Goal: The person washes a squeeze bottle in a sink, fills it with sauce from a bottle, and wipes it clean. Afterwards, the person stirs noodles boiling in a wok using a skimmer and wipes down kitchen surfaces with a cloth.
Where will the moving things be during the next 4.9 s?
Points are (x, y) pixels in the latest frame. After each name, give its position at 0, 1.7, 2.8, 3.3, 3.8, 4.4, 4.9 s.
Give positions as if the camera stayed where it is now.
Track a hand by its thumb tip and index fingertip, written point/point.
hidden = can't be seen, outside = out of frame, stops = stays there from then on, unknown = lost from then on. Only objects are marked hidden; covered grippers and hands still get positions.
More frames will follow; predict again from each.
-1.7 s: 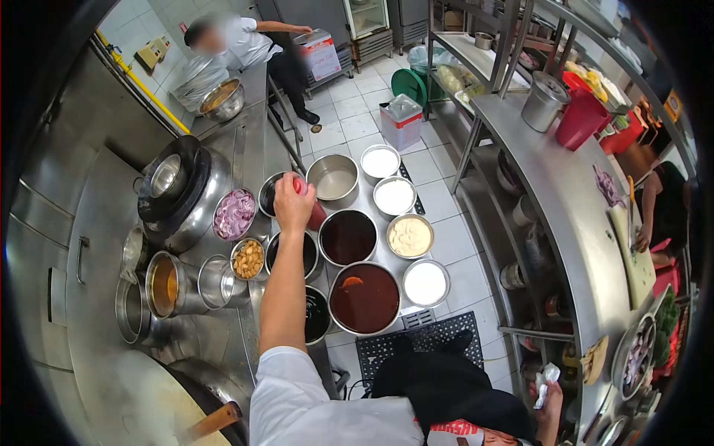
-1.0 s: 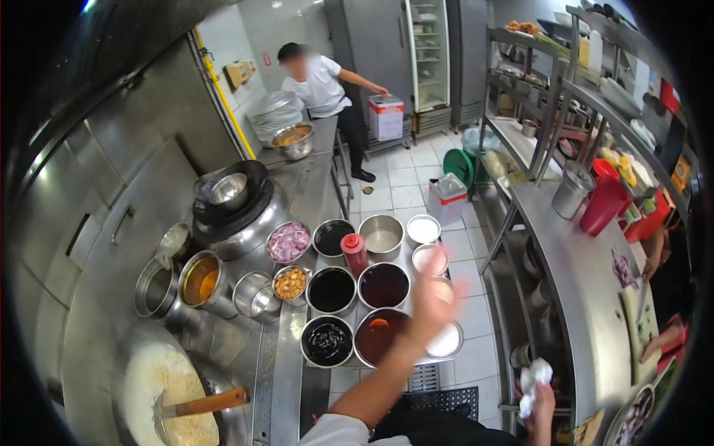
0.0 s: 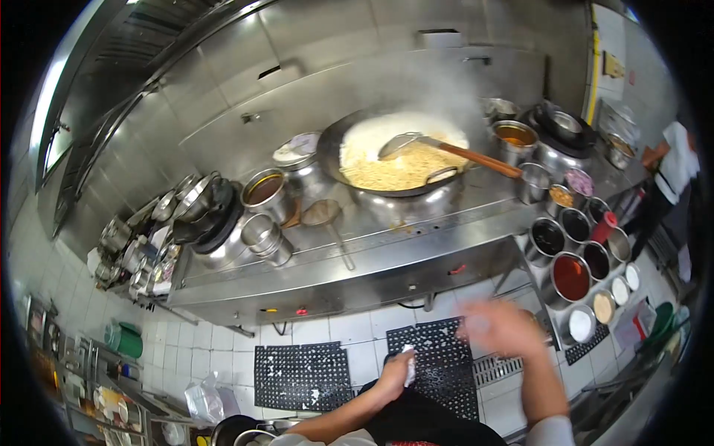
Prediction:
crumpled white paper towel: (408, 365) hidden (336, 356) hidden hidden hidden hidden
large wooden-handled skimmer: (437, 145) (438, 149) (439, 132) (416, 127) (395, 124) (485, 118) (447, 133)
left hand: (410, 352)/(418, 358) (345, 384)/(342, 387) (340, 359)/(337, 360) unknown
right hand: (465, 324)/(458, 305) (441, 156)/(443, 155) (465, 139)/(460, 134) unknown

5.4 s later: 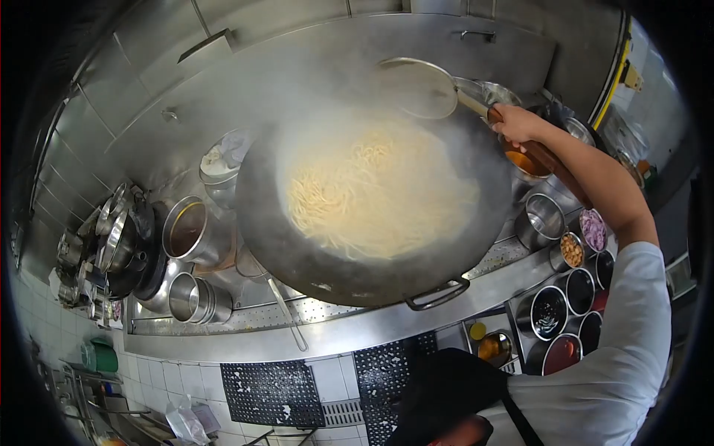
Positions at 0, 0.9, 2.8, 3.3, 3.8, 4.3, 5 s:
large wooden-handled skimmer: (471, 104) hidden (407, 199) (422, 335) (419, 233) outside outside

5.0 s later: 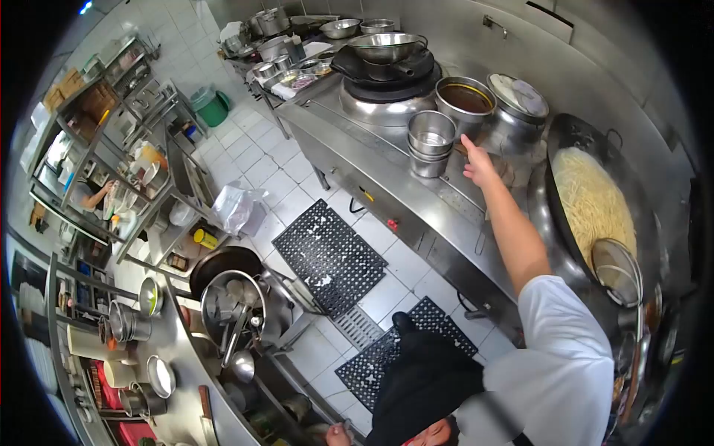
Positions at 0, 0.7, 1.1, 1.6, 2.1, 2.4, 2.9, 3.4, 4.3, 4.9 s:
crumpled white paper towel: hidden (160, 437) hidden hidden hidden hidden hidden hidden hidden outside
stack of steel containers: (431, 143) (443, 97) (272, 139) (102, 311) (114, 371) (135, 400) (134, 406) stops
small steel cup: (132, 401) (132, 401) (132, 396) (127, 397) (131, 415) (127, 413) (121, 410) (112, 407) stops
left hand: (332, 424)/(334, 424) (150, 429)/(158, 431) (136, 401)/(138, 404) (132, 410)/(132, 407) (121, 432)/(122, 431) outside (114, 421)/(116, 422) (107, 420)/(110, 423) (108, 427)/(113, 438) outside
right hand: (472, 139)/(481, 149) (461, 92)/(457, 96) (293, 126)/(294, 131) (102, 307)/(109, 309) (106, 360)/(108, 364) (123, 392)/(123, 390) (112, 390)/(123, 389) (147, 337)/(159, 342) (180, 358)/(187, 357) (196, 398)/(195, 393)

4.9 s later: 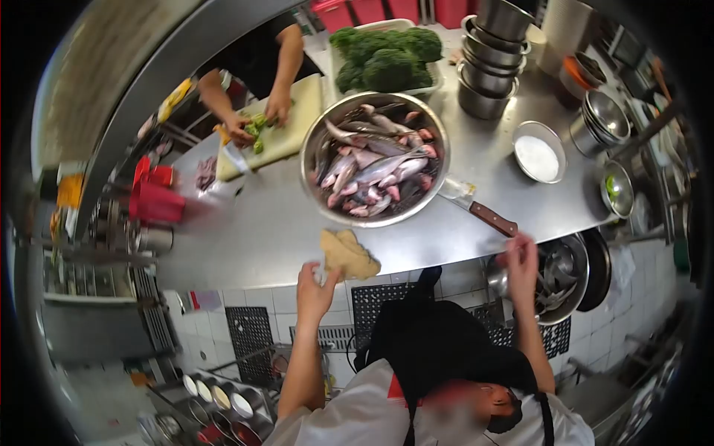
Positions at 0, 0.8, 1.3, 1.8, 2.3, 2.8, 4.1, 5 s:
crumpled white paper towel: (318, 273) (499, 312) hidden hidden hidden hidden hidden hidden
yellow cloth: (348, 254) (462, 252) (224, 258) (235, 295) (447, 384) outside hidden hidden
left hand: (338, 271)/(314, 262) (462, 270)/(462, 247) (225, 268)/(219, 259) (242, 289)/(251, 283) (423, 406)/(442, 400) (480, 339)/(473, 334) (640, 262)/(642, 258) unknown
right hand: (511, 243)/(515, 234) (499, 313)/(500, 304) (449, 328)/(452, 323) (377, 341)/(388, 334) (463, 380)/(467, 372) outside unknown

